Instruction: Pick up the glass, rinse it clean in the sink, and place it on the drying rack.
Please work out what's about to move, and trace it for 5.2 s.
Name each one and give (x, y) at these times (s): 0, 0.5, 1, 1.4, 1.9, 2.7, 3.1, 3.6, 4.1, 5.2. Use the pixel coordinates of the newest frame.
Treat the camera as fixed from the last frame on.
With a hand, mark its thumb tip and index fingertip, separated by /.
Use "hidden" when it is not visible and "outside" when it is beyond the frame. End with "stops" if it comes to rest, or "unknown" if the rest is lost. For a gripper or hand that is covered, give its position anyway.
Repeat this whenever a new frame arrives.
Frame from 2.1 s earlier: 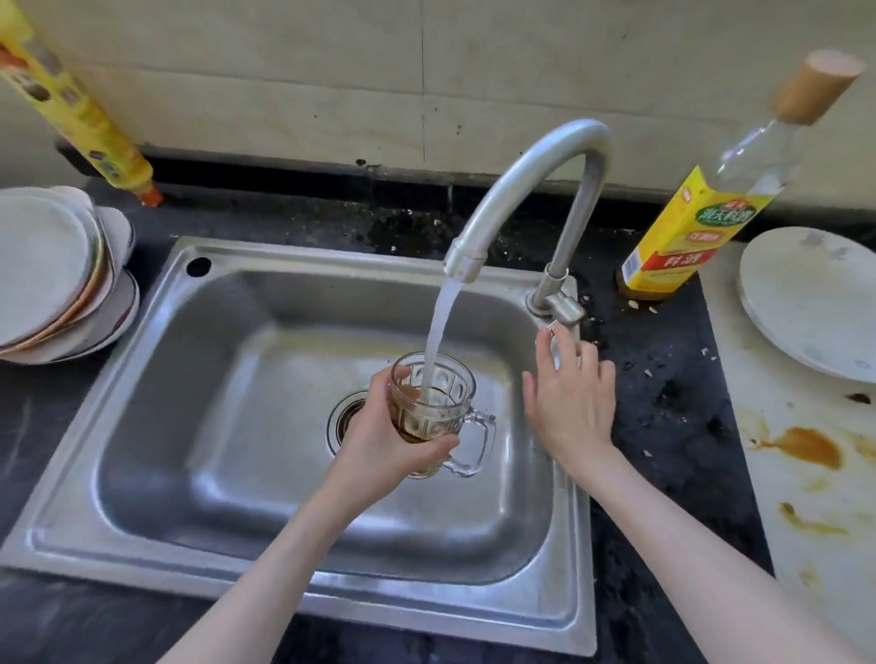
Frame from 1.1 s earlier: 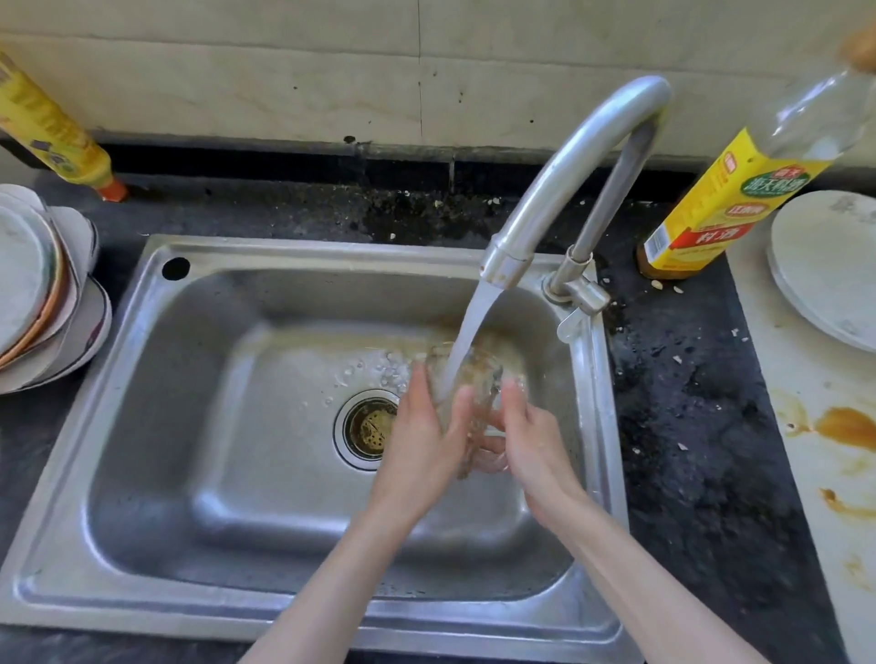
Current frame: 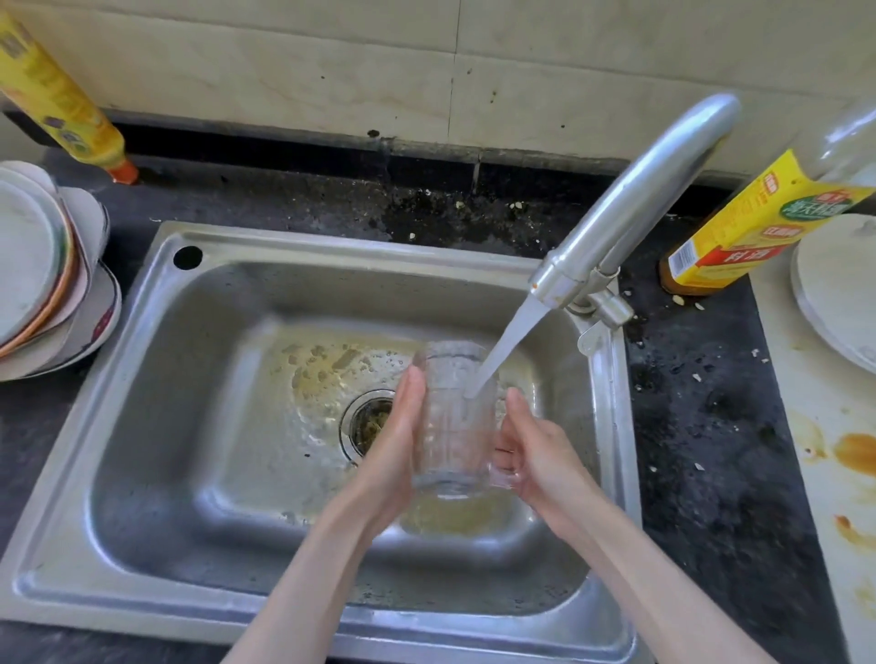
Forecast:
patterned glass mug: (456, 416) (464, 406) (492, 431) (494, 437) (481, 439) (487, 420) (467, 425) (466, 419) (483, 424) (486, 424)
left hand: (424, 362)/(458, 380) (422, 355)/(436, 324) (460, 355)/(468, 363) (454, 368)/(476, 381) (429, 353)/(438, 380) (435, 365)/(443, 405) (424, 396)/(428, 424) (438, 426)/(448, 381) (439, 395)/(452, 413) (413, 380)/(448, 400)
right hand: (498, 392)/(472, 434) (498, 381)/(474, 372) (515, 377)/(470, 380) (529, 385)/(461, 399) (476, 414)/(477, 408) (513, 376)/(452, 389) (513, 389)/(430, 405) (506, 377)/(454, 390) (526, 395)/(478, 401) (518, 414)/(488, 403)

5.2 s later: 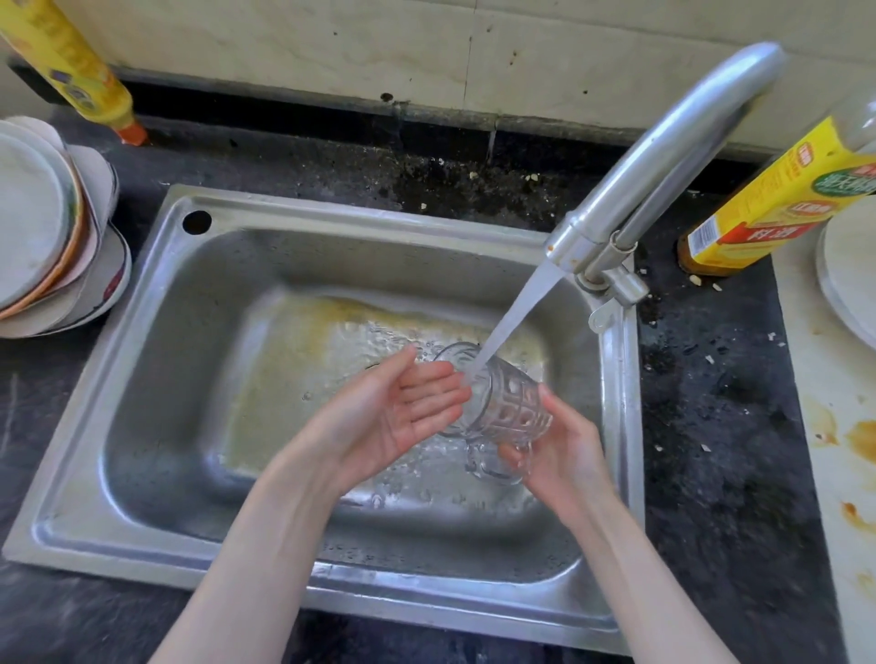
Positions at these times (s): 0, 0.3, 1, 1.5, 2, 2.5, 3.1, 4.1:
patterned glass mug: (493, 397) (493, 395) (490, 387) (489, 379) (498, 383) (507, 401) (499, 400) (488, 386)
left hand: (420, 350)/(455, 372) (448, 316)/(476, 376) (488, 348)/(506, 374) (503, 394)/(519, 405) (519, 383)/(516, 405) (498, 366)/(530, 365) (505, 350)/(534, 381) (527, 401)/(539, 390)
right hand: (526, 388)/(495, 378) (528, 381)/(498, 367) (522, 348)/(493, 351) (533, 359)/(485, 363) (565, 349)/(490, 354) (532, 365)/(497, 345) (541, 367)/(505, 363) (521, 368)/(506, 357)

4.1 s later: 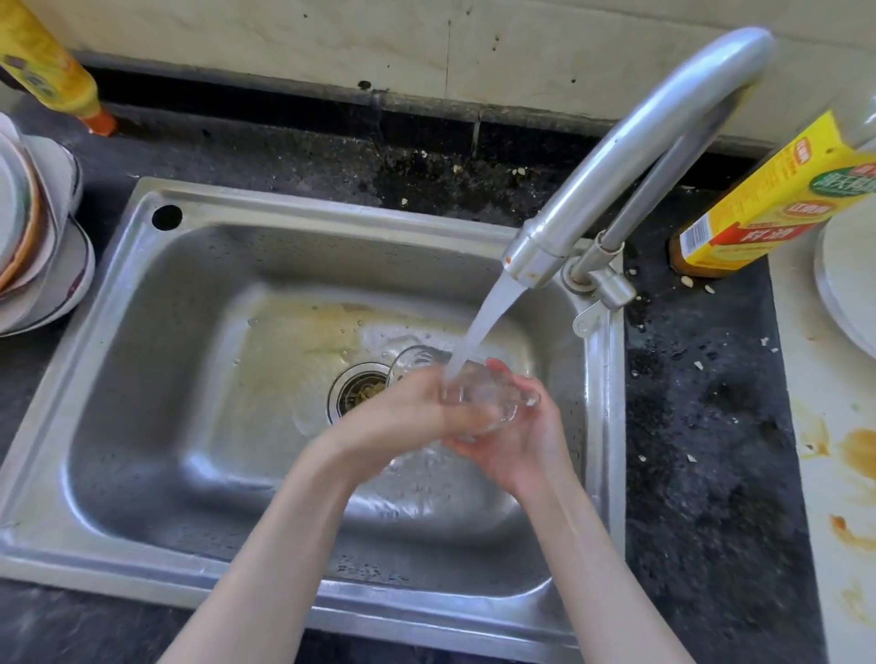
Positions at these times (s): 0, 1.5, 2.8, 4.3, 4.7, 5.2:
patterned glass mug: (465, 393) (477, 369) (550, 366) outside hidden hidden
metal faucet lever: (591, 319) (591, 319) (621, 276) (628, 283) stops
left hand: (502, 412)/(516, 399) (501, 394)/(491, 399) (511, 347)/(500, 358) (430, 493)/(445, 493) outside/(425, 602) unknown
right hand: (501, 374)/(487, 362) (518, 357)/(467, 359) (668, 264)/(638, 271) (542, 524)/(539, 604) outside unknown

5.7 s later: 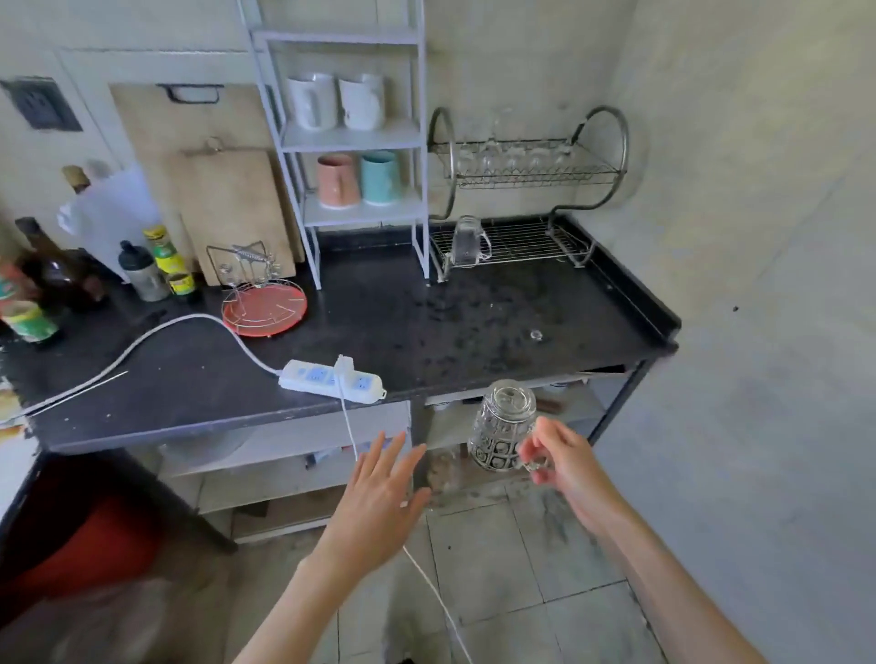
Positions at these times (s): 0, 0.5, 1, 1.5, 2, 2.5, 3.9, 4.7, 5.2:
patterned glass mug: (504, 426) (550, 274) (532, 203) (512, 202) (514, 205) (528, 208) hidden hidden hidden
left hand: (427, 480)/(424, 432) (480, 304)/(477, 283) (481, 257)/(465, 238) (478, 265)/(455, 252) (477, 262)/(459, 243) (494, 349)/(464, 336) outside outside outside
right hand: (534, 422)/(525, 448) (568, 287)/(556, 300) (540, 224)/(532, 232) (513, 227)/(512, 232) (516, 230)/(512, 232) (504, 313)/(486, 294) outside outside outside

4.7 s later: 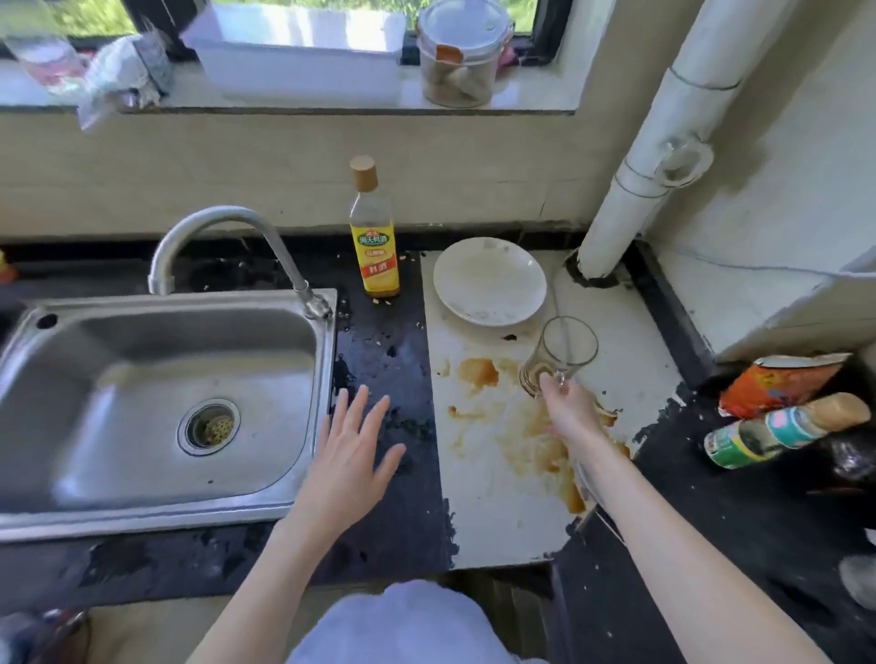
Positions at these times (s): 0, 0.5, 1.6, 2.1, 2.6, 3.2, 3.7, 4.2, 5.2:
smooth clear glass mug: (557, 356) (489, 359) (205, 390) (214, 397) (219, 398) (218, 397) (217, 415) (229, 384) (228, 385)
metal faucet lever: (324, 304) (324, 304) (317, 305) (312, 317) (310, 318) (305, 328) stops
left hand: (399, 436)/(386, 387) (329, 421)/(311, 374) (212, 407)/(199, 360) (219, 408)/(213, 369) (230, 412)/(215, 370) (220, 404)/(218, 364) (215, 382)/(230, 401) (202, 366)/(225, 364) (229, 373)/(227, 353)
right hand: (545, 373)/(549, 386) (499, 377)/(483, 392) (304, 306)/(324, 287) (304, 354)/(301, 314) (305, 358)/(302, 316) (234, 391)/(243, 407) (250, 381)/(235, 396) (260, 380)/(243, 387) (248, 404)/(231, 403)

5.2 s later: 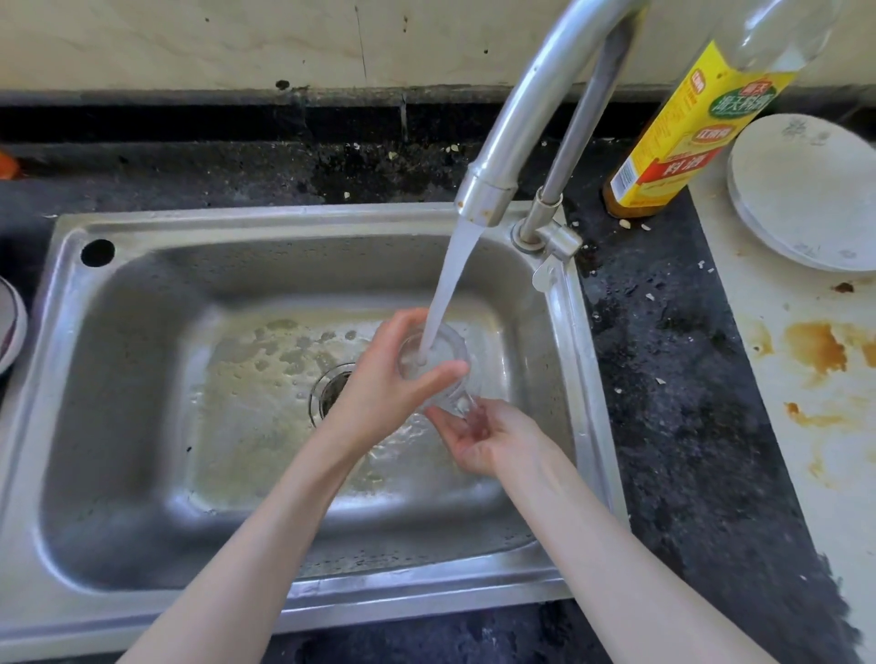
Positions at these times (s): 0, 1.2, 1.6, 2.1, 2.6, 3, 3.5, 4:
smooth clear glass mug: (433, 367) (427, 383) (418, 406) (427, 419) (442, 376) (423, 381) (423, 364) (430, 360)
left hand: (467, 359)/(451, 321) (429, 355)/(439, 345) (403, 382)/(416, 383) (394, 411)/(409, 398) (371, 348)/(398, 332) (439, 401)/(454, 396) (419, 439)/(420, 424) (410, 308)/(466, 321)
right hand: (456, 393)/(433, 393) (451, 398)/(453, 424) (445, 443)/(471, 456) (446, 415)/(458, 433) (464, 372)/(459, 384) (448, 388)/(439, 398) (477, 336)/(430, 352) (476, 324)/(433, 321)

